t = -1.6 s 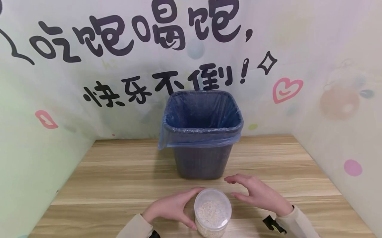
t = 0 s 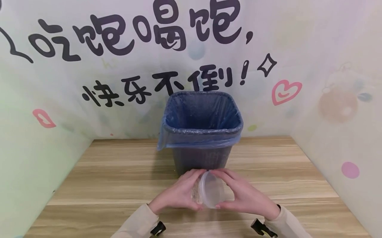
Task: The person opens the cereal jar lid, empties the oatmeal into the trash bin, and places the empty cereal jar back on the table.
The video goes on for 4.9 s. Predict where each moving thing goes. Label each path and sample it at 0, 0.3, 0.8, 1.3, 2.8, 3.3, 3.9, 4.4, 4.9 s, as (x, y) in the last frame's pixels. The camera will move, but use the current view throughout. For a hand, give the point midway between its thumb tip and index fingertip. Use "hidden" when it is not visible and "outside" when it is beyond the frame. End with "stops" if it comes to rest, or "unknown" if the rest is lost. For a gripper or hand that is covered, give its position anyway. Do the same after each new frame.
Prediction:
clear plastic cereal jar: (201, 190) (200, 188) (198, 192) (193, 203) (193, 189) (194, 195) (190, 205) (186, 207) (183, 200)
round clear plastic lid: (212, 189) (213, 188) (211, 191) (205, 201) (205, 187) (205, 193) (206, 202) (206, 205) (219, 198)
left hand: (204, 189) (203, 188) (202, 190) (199, 198) (198, 188) (198, 193) (199, 201) (195, 202) (187, 197)
right hand: (212, 188) (207, 187) (205, 190) (203, 209) (201, 187) (203, 198) (205, 211) (206, 213) (214, 205)

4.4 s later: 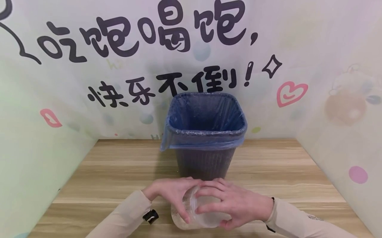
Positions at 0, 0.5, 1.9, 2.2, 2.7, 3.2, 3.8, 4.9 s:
clear plastic cereal jar: (189, 209) (185, 201) (177, 189) (178, 191) (177, 190) (169, 185) (158, 184) (145, 172)
round clear plastic lid: (208, 207) (222, 200) (238, 193) stops
left hand: (198, 204) (189, 198) (174, 188) (175, 189) (174, 189) (166, 184) (157, 182) (143, 170)
right hand: (208, 216) (217, 207) (232, 196) (232, 196) (232, 195) (238, 158) (241, 119) (238, 106)

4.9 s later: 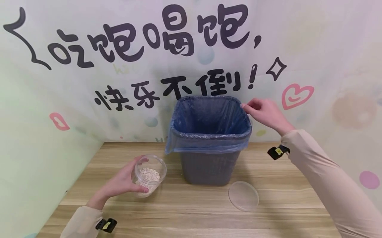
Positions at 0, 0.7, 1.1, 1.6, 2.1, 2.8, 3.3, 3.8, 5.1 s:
clear plastic cereal jar: (149, 175) (149, 174) (147, 168) (143, 151) (142, 135) (142, 125) (147, 117) (154, 108) (176, 95)
left hand: (147, 173) (147, 171) (145, 167) (141, 149) (141, 133) (142, 122) (147, 114) (155, 107) (178, 96)

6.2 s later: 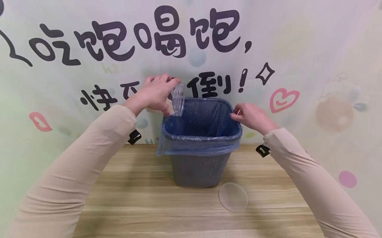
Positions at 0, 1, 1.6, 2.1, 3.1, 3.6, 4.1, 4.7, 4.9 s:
clear plastic cereal jar: (170, 98) (173, 100) (174, 101) (175, 102) (178, 101) stops
left hand: (174, 98) (176, 100) (177, 101) (177, 100) (179, 101) stops

